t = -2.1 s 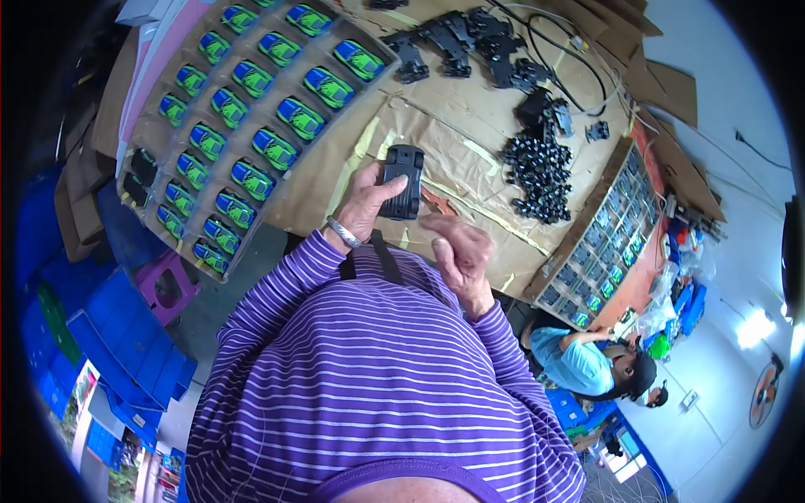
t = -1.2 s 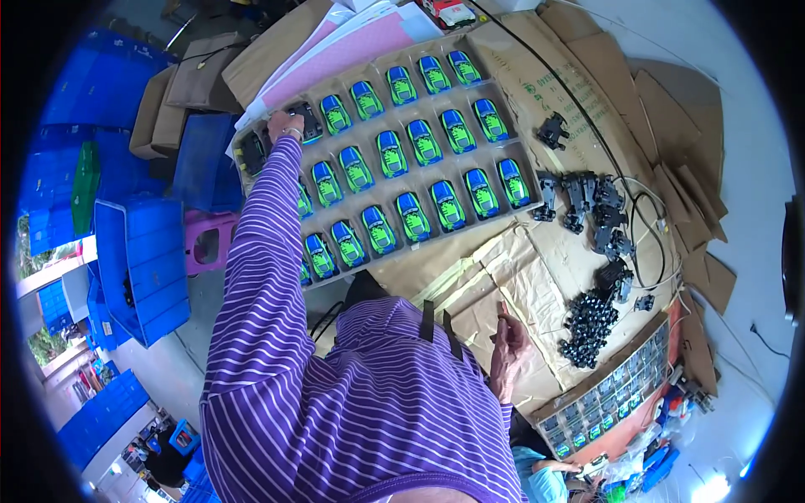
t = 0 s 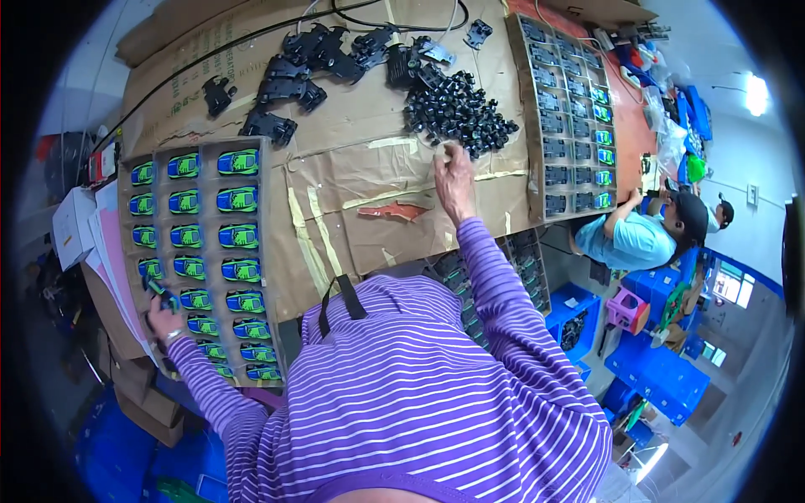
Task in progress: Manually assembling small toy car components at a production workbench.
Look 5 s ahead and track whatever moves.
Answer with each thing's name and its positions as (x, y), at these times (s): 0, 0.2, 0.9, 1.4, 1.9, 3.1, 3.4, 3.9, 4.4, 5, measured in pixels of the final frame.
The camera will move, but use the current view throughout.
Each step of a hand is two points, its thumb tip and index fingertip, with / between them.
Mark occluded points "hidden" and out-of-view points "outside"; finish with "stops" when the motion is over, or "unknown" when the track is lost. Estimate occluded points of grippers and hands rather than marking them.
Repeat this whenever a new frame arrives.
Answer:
blue-green toy car body: (163, 296) (250, 261) (360, 226) (366, 235) (378, 227) (388, 237) (378, 236) (290, 255) (289, 250) (308, 238)
axle with black wheels: hidden hidden (393, 217) (391, 217) (396, 211) (390, 212) (381, 210) (292, 233) (293, 230) (310, 212)
black plastic chassis plate: hidden hidden hidden hidden hidden hidden hidden hidden (330, 131) (348, 151)
left hand: (170, 302)/(165, 292) (245, 257)/(249, 245) (365, 218)/(373, 203) (370, 224)/(374, 203) (385, 237)/(380, 206) (392, 213)/(398, 211) (378, 210)/(386, 207) (290, 230)/(302, 228) (291, 226)/(303, 225) (308, 220)/(318, 212)
right hand: (439, 157)/(447, 147) (431, 147)/(440, 141) (401, 209)/(396, 212) (403, 210)/(388, 209) (396, 217)/(400, 193) (400, 219)/(405, 205) (393, 215)/(400, 201) (289, 143)/(287, 117) (363, 130)/(357, 137) (362, 168)/(377, 144)

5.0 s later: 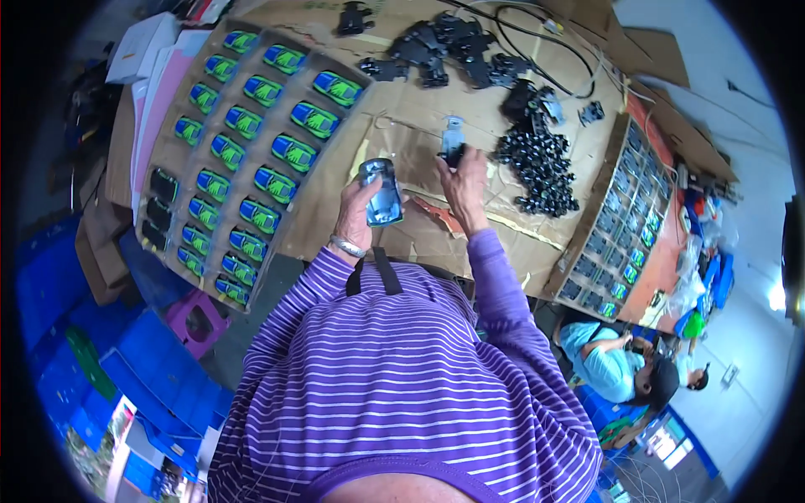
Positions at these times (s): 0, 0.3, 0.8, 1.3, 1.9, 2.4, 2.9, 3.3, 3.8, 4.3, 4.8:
blue-green toy car body: (381, 191) (389, 195) (399, 206) (403, 215) (179, 167) (178, 161) stops
blue-green toy car body: (189, 130) (189, 130) (189, 130) (189, 130) (189, 130) (189, 130) (178, 130) (172, 130) (336, 177) (403, 207) (448, 217)
axle with black wheels: hidden hidden hidden hidden hidden hidden hidden hidden (528, 204) (507, 196) (466, 222)
black plastic chassis plate: (453, 141) (398, 191) (400, 203) (403, 214) (178, 166) (176, 161) stops
left hand: (373, 177)/(383, 176) (385, 177)/(404, 167) (406, 197)/(410, 183) (410, 211)/(413, 192) (181, 159)/(183, 169) (174, 155)/(168, 167) (201, 124)/(192, 116) (170, 137)/(171, 121) (320, 175)/(332, 155) (401, 189)/(408, 187) (447, 198)/(455, 196)
right hand: (439, 162)/(463, 151) (393, 224)/(423, 188) (401, 234)/(426, 197) (410, 200)/(414, 195) (409, 182)/(414, 171) (415, 203)/(417, 200) (423, 216)/(425, 209) (462, 238)/(464, 233) (520, 205)/(533, 199) (504, 201)/(509, 195) (485, 226)/(476, 215)

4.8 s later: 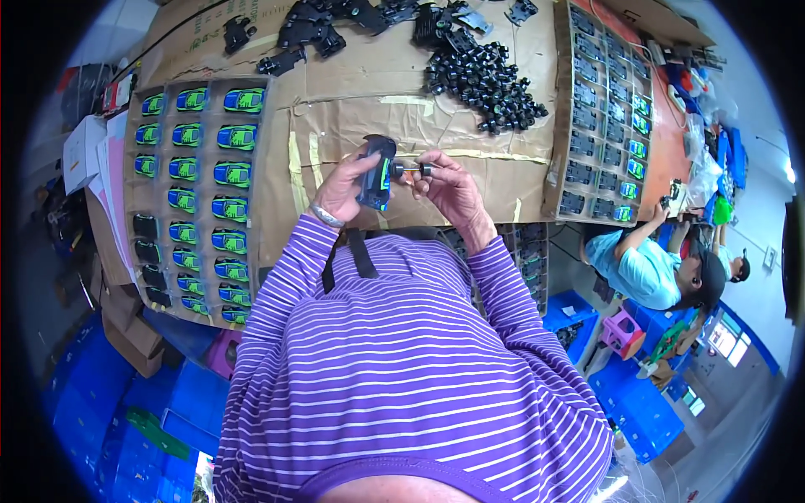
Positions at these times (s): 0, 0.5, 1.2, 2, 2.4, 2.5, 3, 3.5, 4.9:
blue-green toy car body: (377, 172) (386, 180) (383, 186) (330, 174) (322, 172) (318, 169) (312, 178) (313, 176) (338, 170)
axle with black wheels: (411, 170) (415, 173) (390, 164) hidden hidden hidden hidden hidden hidden
left hand: (378, 153)/(390, 148) (388, 159)/(403, 149) (385, 174)/(395, 160) (327, 152)/(333, 155) (321, 147)/(325, 153) (313, 145)/(317, 150) (307, 151)/(310, 150) (305, 151)/(309, 149) (347, 162)/(345, 142)
right hand: (433, 166)/(420, 159) (435, 170)/(415, 162) (399, 167)/(407, 154) (366, 85)/(383, 61) (333, 46)/(343, 18) (357, 28)/(358, 19) (420, 81)/(410, 65) (398, 133)/(400, 103) (352, 204)/(354, 155)

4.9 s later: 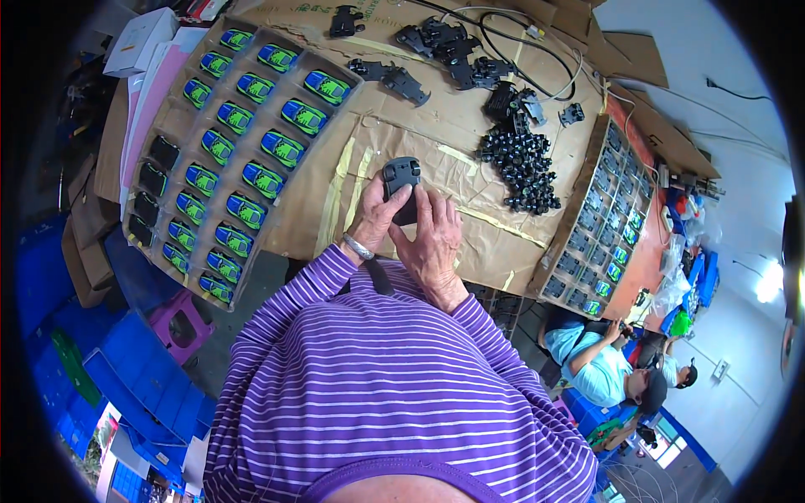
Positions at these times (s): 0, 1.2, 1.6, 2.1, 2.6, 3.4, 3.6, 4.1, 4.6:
blue-green toy car body: (401, 191) (279, 145) (193, 120) (170, 130) hidden hidden hidden hidden hidden
blue-green toy car body: (197, 93) (197, 93) (197, 93) (192, 93) (203, 98) (355, 170) (384, 180) (373, 193) (407, 199)
axle with black wheels: hidden hidden hidden hidden hidden hidden hidden (498, 185) (421, 214)
black plastic chassis plate: (401, 187) (281, 144) (194, 120) (174, 127) stops
left hand: (409, 187)/(409, 169) (282, 138)/(270, 137) (185, 117)/(180, 128) (198, 97)/(178, 92) (202, 88)/(206, 83) (354, 170)/(361, 162) (385, 177)/(390, 175) (372, 187)/(378, 186) (405, 189)/(418, 192)
right hand: (396, 225)/(421, 185) (405, 184)/(405, 175) (417, 206)/(419, 205) (404, 204)/(405, 202) (441, 227)/(444, 222) (501, 203)/(503, 209) (489, 198)/(500, 201) (490, 187)/(501, 183) (424, 212)/(430, 206)

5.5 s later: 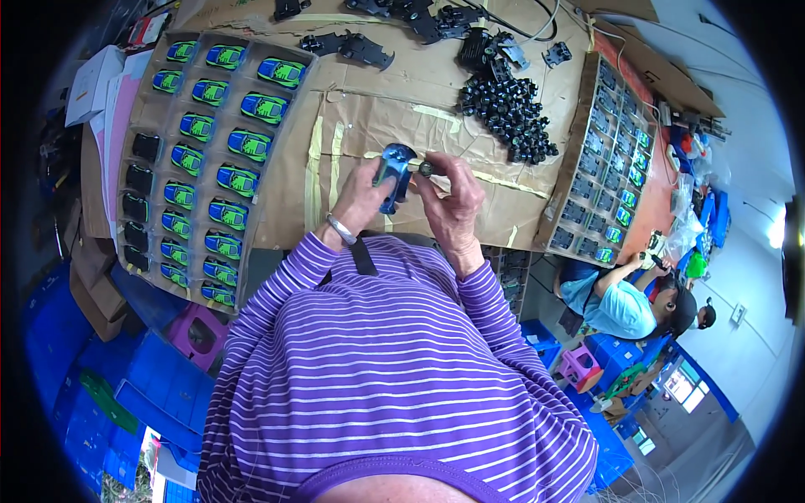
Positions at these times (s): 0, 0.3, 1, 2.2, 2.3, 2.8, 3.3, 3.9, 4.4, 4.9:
blue-green toy car body: (394, 177) (405, 190) (407, 187) (334, 163) (338, 162) (352, 157) (372, 162) (378, 167) (376, 167) (167, 116)
axle with black wheels: (421, 169) (425, 180) (416, 167) (331, 140) (336, 139) (346, 134) hidden hidden hidden hidden
black plastic chassis plate: (366, 52) (366, 52) (366, 52) (419, 134) (422, 130) (409, 127) (366, 159) (373, 165) (356, 161) (163, 115)
left hand: (396, 178)/(402, 164) (409, 201)/(422, 171) (413, 166)/(421, 172) (328, 137)/(340, 145) (332, 137)/(344, 145) (344, 139)/(361, 139) (369, 152)/(382, 145) (380, 161)/(386, 149) (376, 165)/(365, 142) (168, 117)/(160, 125)
right hand: (422, 175)/(432, 156) (420, 185)/(426, 162) (422, 178)/(437, 167) (437, 134)/(416, 116) (430, 138)/(427, 113) (394, 159)/(426, 118) (373, 197)/(389, 146) (396, 168)/(408, 148) (379, 155)/(388, 153) (391, 154)/(390, 150)

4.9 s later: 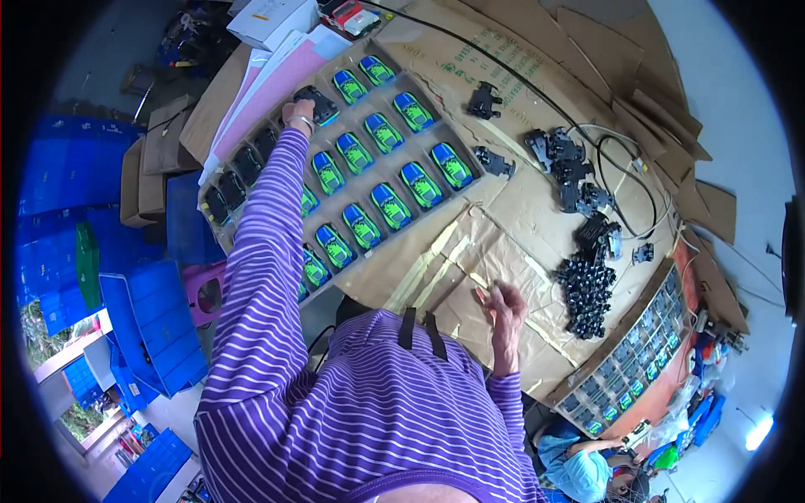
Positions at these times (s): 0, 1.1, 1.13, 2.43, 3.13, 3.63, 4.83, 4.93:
blue-green toy car body: (316, 106) hidden hidden hidden hidden hidden (339, 110) (339, 110)
blue-green toy car body: (348, 86) (336, 84) (338, 84) (488, 292) (489, 314) (492, 323) (475, 284) (457, 269)
axle with black wheels: hidden hidden hidden (507, 305) (506, 317) (509, 312) (477, 264) (456, 248)
left hand: (317, 109)/(305, 108) (341, 68)/(331, 63) (342, 67)/(332, 63) (491, 275)/(500, 283) (496, 304)/(508, 301) (490, 331)/(509, 304) (479, 264)/(482, 266) (459, 249)/(462, 251)
right hand: (495, 290)/(494, 283) (503, 312)/(500, 310) (508, 315)/(506, 313) (513, 311)/(513, 302) (513, 322)/(511, 312) (503, 319)/(523, 313) (513, 264)/(528, 257) (507, 226)/(522, 211)

